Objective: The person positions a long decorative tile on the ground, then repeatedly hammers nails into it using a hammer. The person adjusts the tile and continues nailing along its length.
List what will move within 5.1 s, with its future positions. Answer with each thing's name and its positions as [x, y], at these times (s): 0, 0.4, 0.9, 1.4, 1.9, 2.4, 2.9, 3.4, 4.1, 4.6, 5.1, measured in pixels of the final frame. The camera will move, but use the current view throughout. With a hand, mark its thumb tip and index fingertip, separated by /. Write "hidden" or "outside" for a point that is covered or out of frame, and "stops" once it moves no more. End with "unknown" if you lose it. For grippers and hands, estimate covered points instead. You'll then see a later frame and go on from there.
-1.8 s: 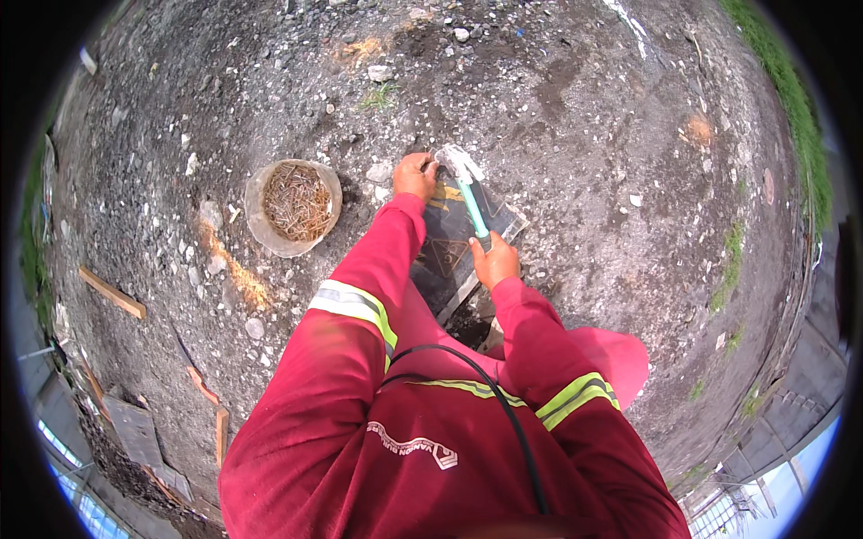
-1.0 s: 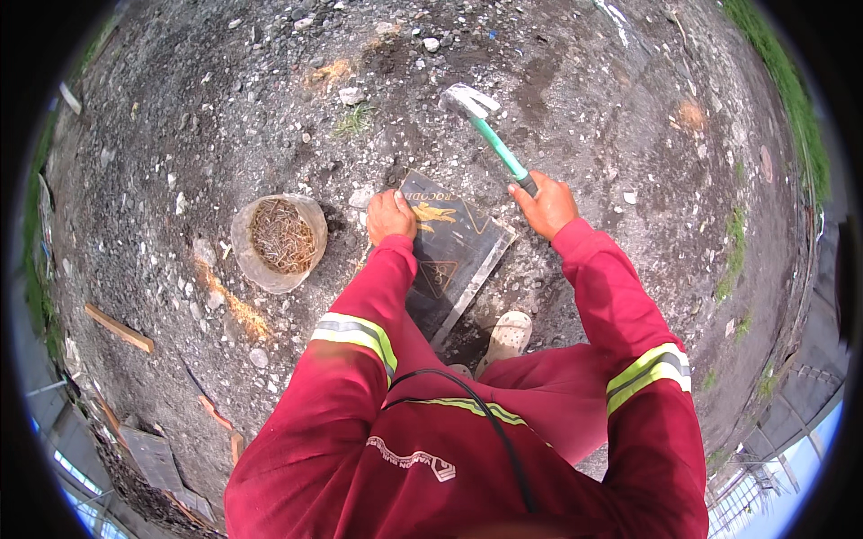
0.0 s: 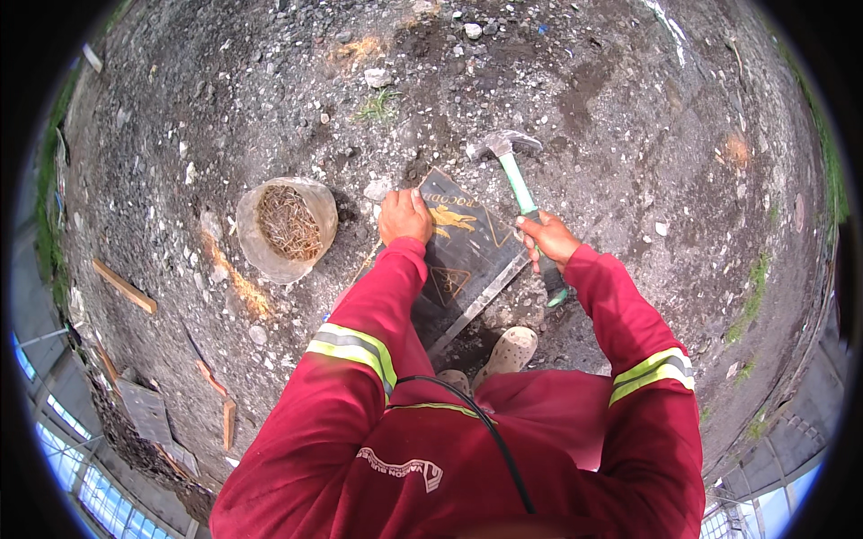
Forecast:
claw hammer with green handle: [520, 189] [506, 202] [504, 165] [486, 133] [539, 166] [528, 178] [521, 222] [540, 230] [522, 196] [511, 198] [537, 166]
right hand: [515, 223]/[520, 228] [511, 226]/[515, 229] [510, 196]/[516, 197] [509, 174]/[514, 174] [535, 195]/[538, 202] [538, 220]/[544, 207] [519, 243]/[527, 241] [513, 247]/[514, 236] [520, 224]/[525, 222] [510, 225]/[514, 221] [549, 197]/[555, 191]

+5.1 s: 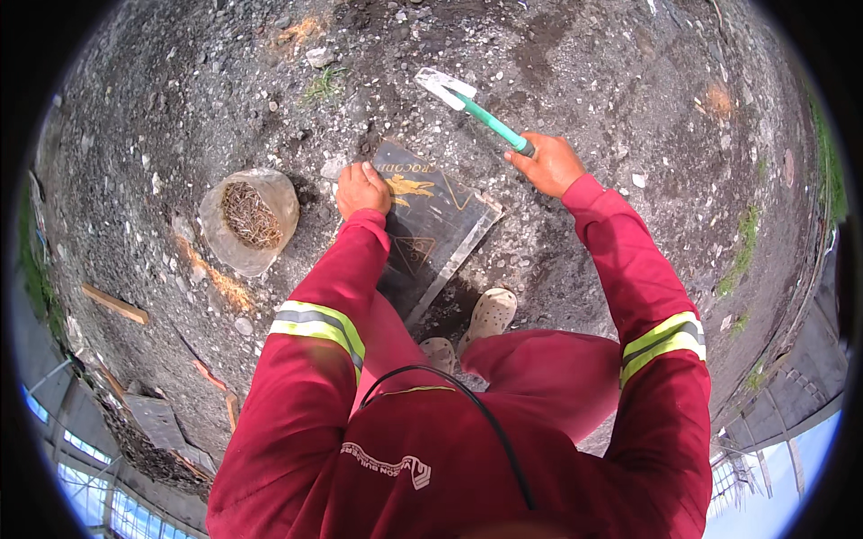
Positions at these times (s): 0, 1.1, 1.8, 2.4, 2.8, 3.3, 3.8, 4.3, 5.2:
claw hammer with green handle: [494, 124] [649, 206] [542, 218] [547, 252] [520, 277] [518, 269] [539, 266] [549, 258] [540, 260]
left hand: [367, 164]/[366, 169] [469, 199]/[453, 169] [472, 198]/[456, 172] [470, 197]/[455, 170] [474, 198]/[457, 171] [475, 196]/[459, 169] [468, 191]/[466, 165] [264, 214]/[254, 202] [265, 191]/[252, 193]
right hand: [509, 156]/[516, 148] [629, 202]/[621, 203] [541, 248]/[542, 241] [522, 268]/[523, 268] [500, 288]/[503, 290] [502, 282]/[505, 285] [521, 279]/[524, 279] [536, 274]/[538, 274] [522, 277]/[523, 279]

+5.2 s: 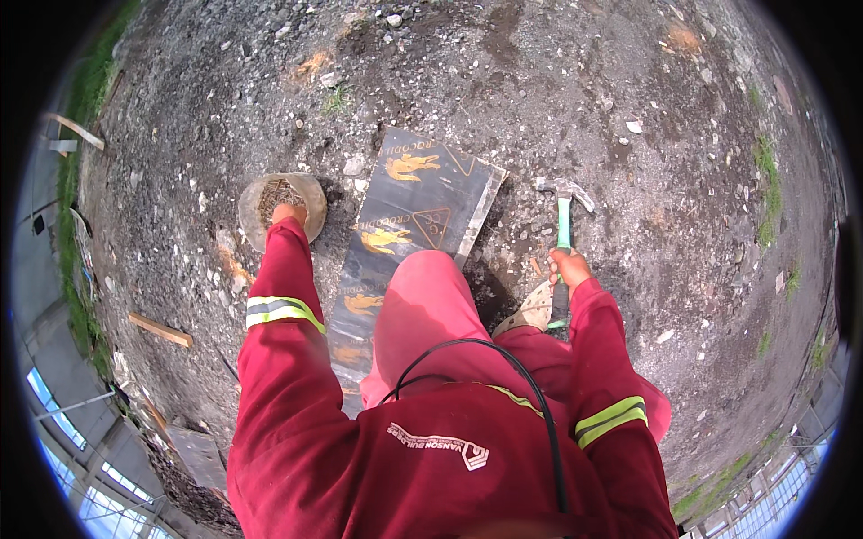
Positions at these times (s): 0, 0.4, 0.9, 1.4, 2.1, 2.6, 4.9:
claw hammer with green handle: [564, 229] [564, 229] [565, 216] [550, 230] [528, 229] [529, 221] [592, 229]
small metal nail: hidden hidden [415, 176] [493, 172] [495, 176] [496, 176] hidden
left hand: [300, 208]/[289, 212] [297, 208]/[288, 209] [421, 191]/[421, 177] [493, 175]/[488, 170] [493, 180]/[490, 177] [493, 184]/[490, 173] unknown
right hand: [550, 250]/[552, 253] [550, 250]/[552, 253] [550, 244]/[555, 244] [536, 264]/[543, 266] [522, 257]/[531, 261] [523, 250]/[533, 254] [541, 228]/[544, 236]

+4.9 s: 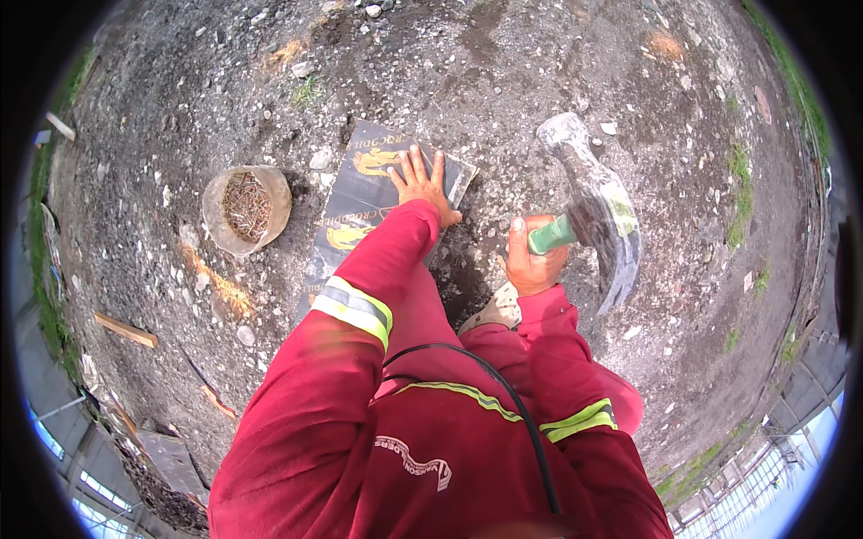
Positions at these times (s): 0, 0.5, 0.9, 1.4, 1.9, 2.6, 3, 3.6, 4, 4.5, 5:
claw hammer with green handle: [564, 229] [527, 225] [510, 211] [520, 133] [516, 124] [510, 134] [504, 135] stops
plastic tub of nails: [247, 209] [247, 209] [247, 209] [247, 209] [247, 209] [247, 209] [247, 209] [227, 257] [217, 314] stops
long dark board with yellow logos: [332, 256] [332, 256] [364, 234] [323, 294] [292, 354] [288, 371] stops
right hand: [512, 227]/[515, 235] [503, 230]/[508, 230] [508, 237]/[515, 238] [547, 157]/[557, 149] [545, 140]/[554, 129] [557, 143]/[559, 123] [548, 138]/[553, 123] [547, 162]/[553, 149] [544, 156]/[550, 146] stops

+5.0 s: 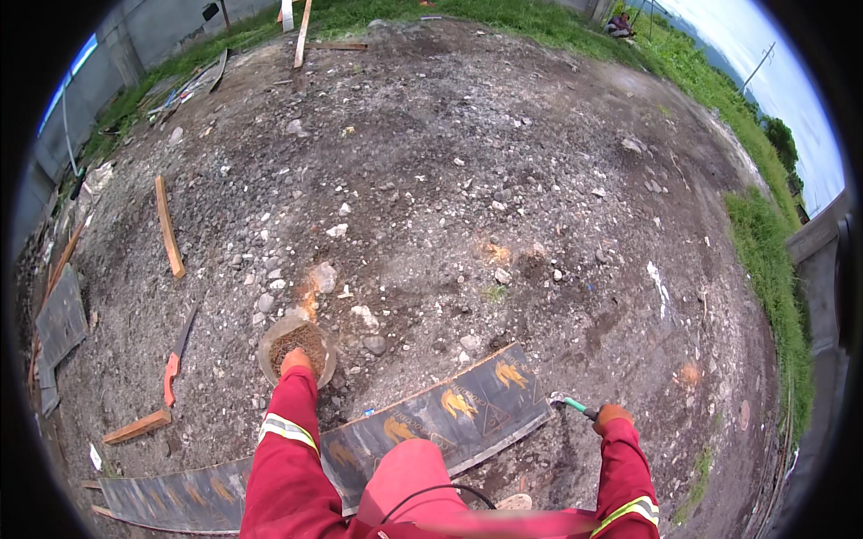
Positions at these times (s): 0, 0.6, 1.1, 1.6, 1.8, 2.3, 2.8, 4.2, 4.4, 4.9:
claw hammer with green handle: [576, 406] [578, 409] [573, 399] [523, 413] [496, 368] [474, 363] [543, 411] [481, 420] [545, 399] [587, 385]
left hand: [301, 355]/[300, 355] [289, 346]/[288, 342] [312, 368]/[317, 365] [270, 342]/[265, 339] [285, 345]/[285, 341] [301, 351]/[305, 343] [464, 381]/[463, 378] [435, 389]/[426, 390] stops
right hand: [597, 423]/[602, 417] [598, 434]/[607, 426] [542, 452]/[544, 454] [509, 459]/[514, 460] [508, 421]/[516, 410] [490, 401]/[497, 406] [509, 442]/[514, 446] [480, 441]/[484, 446] [502, 429]/[504, 436] [525, 409]/[526, 414]

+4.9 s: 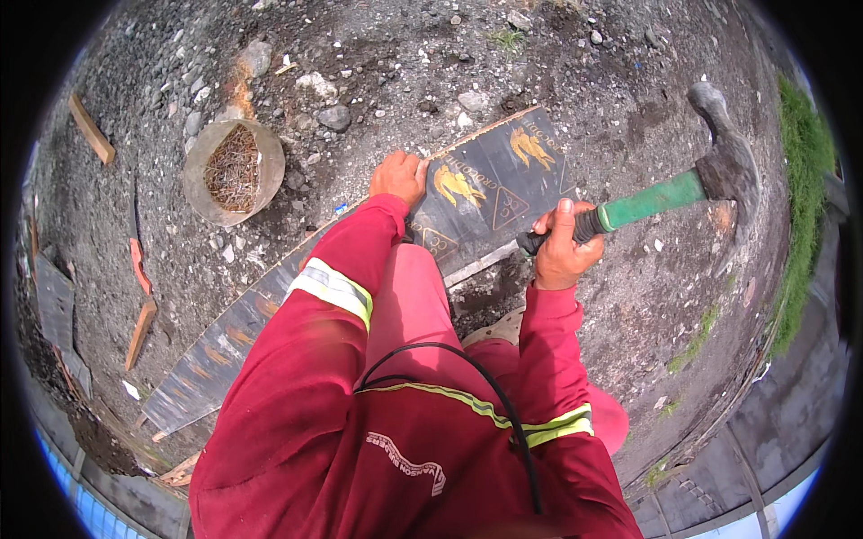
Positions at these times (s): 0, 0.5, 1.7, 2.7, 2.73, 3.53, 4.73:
claw hammer with green handle: [650, 201] [626, 204] [541, 172] [518, 157] [514, 156] [494, 183] [531, 218]
long dark board with yellow logos: [279, 296] [279, 296] [273, 305] [294, 303] [297, 304] [337, 293] [350, 267]
left hand: [425, 164]/[415, 167] [425, 162]/[415, 165] [310, 240]/[305, 246] [311, 235]/[307, 243] [310, 234]/[306, 242] [300, 226]/[294, 235] [243, 151]/[239, 148]
right hand: [558, 210]/[558, 217] [543, 221]/[546, 229] [553, 230]/[568, 229] [535, 202]/[556, 199] [532, 203]/[552, 200] [494, 223]/[505, 221] [540, 266]/[550, 261]

